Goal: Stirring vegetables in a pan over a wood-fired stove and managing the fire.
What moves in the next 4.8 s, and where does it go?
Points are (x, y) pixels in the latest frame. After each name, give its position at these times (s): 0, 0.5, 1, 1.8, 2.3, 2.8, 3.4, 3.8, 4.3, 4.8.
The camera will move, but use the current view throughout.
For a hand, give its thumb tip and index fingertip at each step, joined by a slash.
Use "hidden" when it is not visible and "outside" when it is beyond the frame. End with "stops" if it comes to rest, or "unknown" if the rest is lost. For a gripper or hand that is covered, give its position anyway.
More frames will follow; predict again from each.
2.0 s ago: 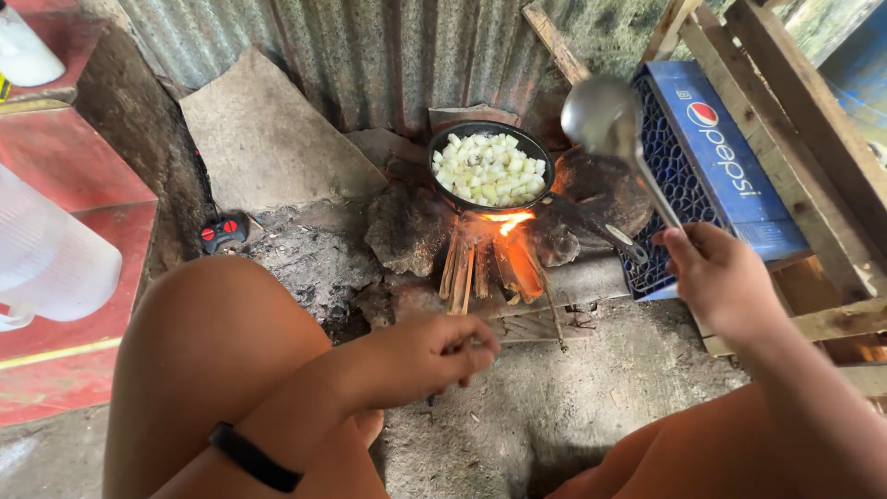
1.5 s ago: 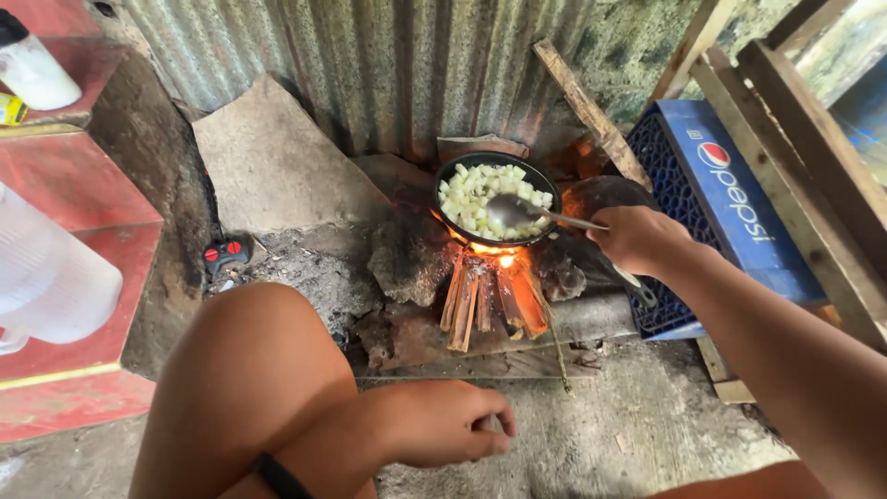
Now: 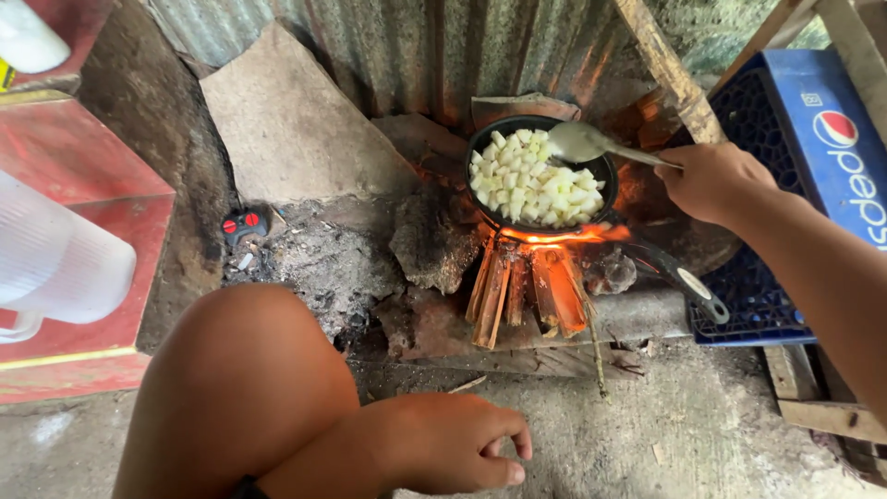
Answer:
metal serving spoon: (610, 147) (564, 131) (586, 142) (616, 175) (618, 146) (592, 183) (576, 187) (592, 180) (598, 133) (520, 136)
left hand: (514, 481)/(520, 461) (502, 463)/(507, 442) (507, 479)/(513, 456) (517, 480)/(518, 458) (515, 477)/(518, 456) (518, 480)/(519, 460) (516, 490)/(515, 467) (515, 483)/(517, 461) (501, 473)/(504, 450) (505, 475)/(509, 452)
right hand: (660, 177)/(660, 164) (605, 141)/(611, 136) (656, 137)/(647, 125) (686, 170)/(667, 168) (657, 164)/(659, 159) (629, 199)/(624, 210) (643, 199)/(639, 195) (629, 193)/(634, 193) (632, 137)/(643, 138) (564, 118)/(559, 110)

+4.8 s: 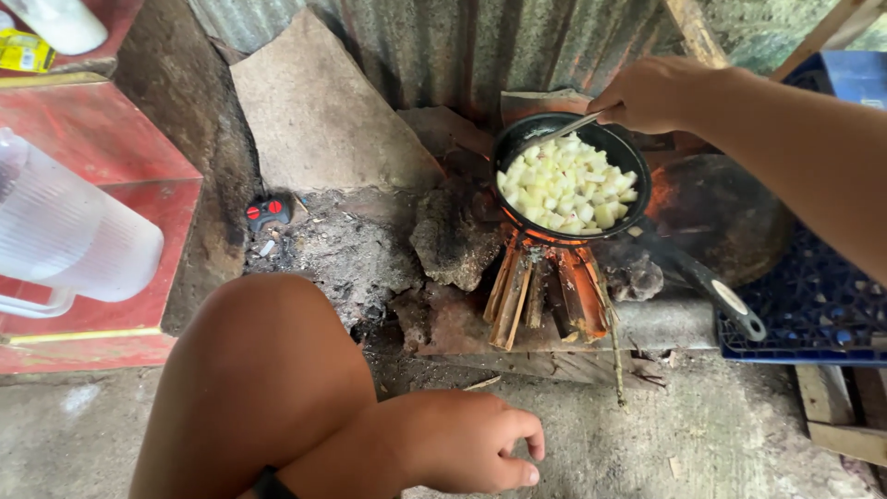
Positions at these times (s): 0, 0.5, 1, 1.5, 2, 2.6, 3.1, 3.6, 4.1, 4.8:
metal serving spoon: (552, 136) (602, 179) (627, 176) (608, 181) (645, 156) (610, 165) (644, 152) (630, 175) (661, 179) (662, 157)
right hand: (600, 121)/(595, 112) (671, 172)/(667, 169) (702, 166)/(704, 164) (659, 189)/(666, 190) (673, 167)/(681, 167) (672, 189)/(674, 183) (682, 171)/(686, 172) (682, 193)/(675, 205) (758, 157)/(756, 148) (703, 165)/(711, 168)

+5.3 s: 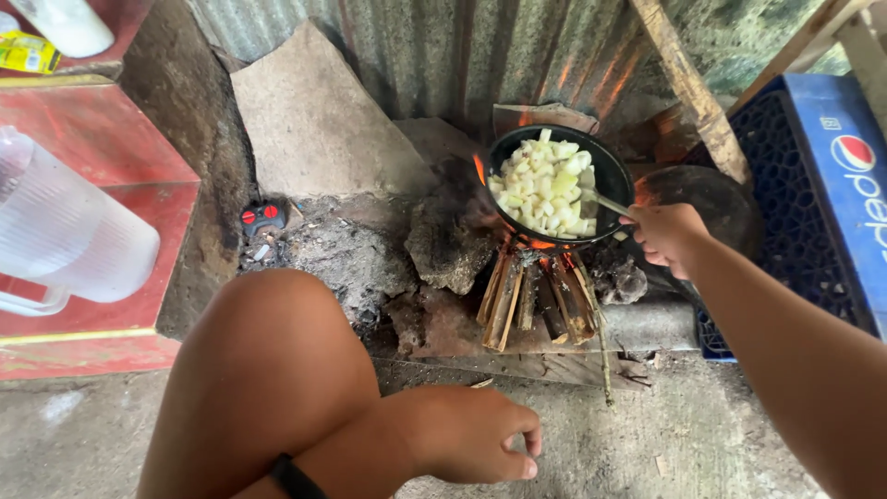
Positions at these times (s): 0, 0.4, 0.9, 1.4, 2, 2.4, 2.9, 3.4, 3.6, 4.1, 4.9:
metal serving spoon: (599, 200) (599, 173) (590, 188) (562, 216) (613, 186) (630, 144) (580, 136) (595, 153) (592, 176) (608, 131) (555, 155)
right hand: (632, 211)/(623, 228) (646, 208)/(644, 219) (633, 208)/(633, 212) (605, 234)/(609, 240) (651, 209)/(652, 208) (674, 163)/(679, 165) (618, 138)/(622, 137) (657, 138)/(653, 132) (645, 175)/(652, 183) (657, 137)/(664, 148) (607, 132)/(598, 128)

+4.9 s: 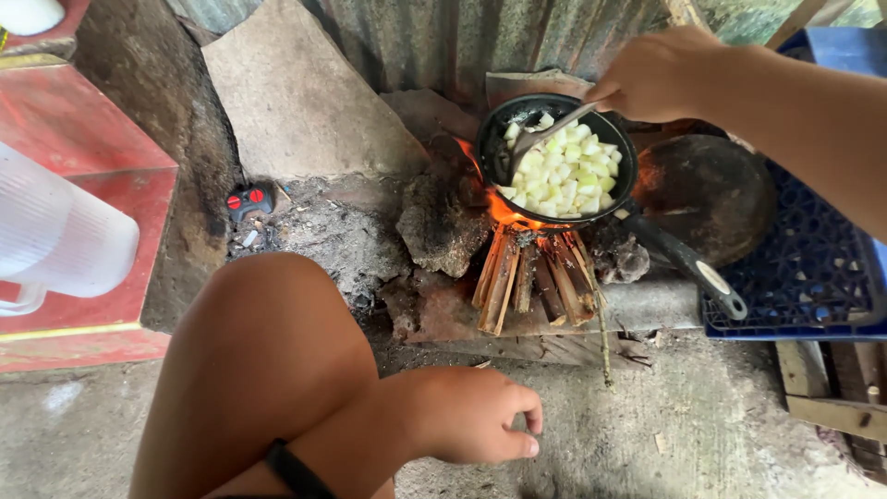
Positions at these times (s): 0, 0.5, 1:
metal serving spoon: (550, 130) (585, 161) (615, 175)
right hand: (606, 105)/(597, 100) (649, 162)/(650, 165) (691, 148)/(686, 149)

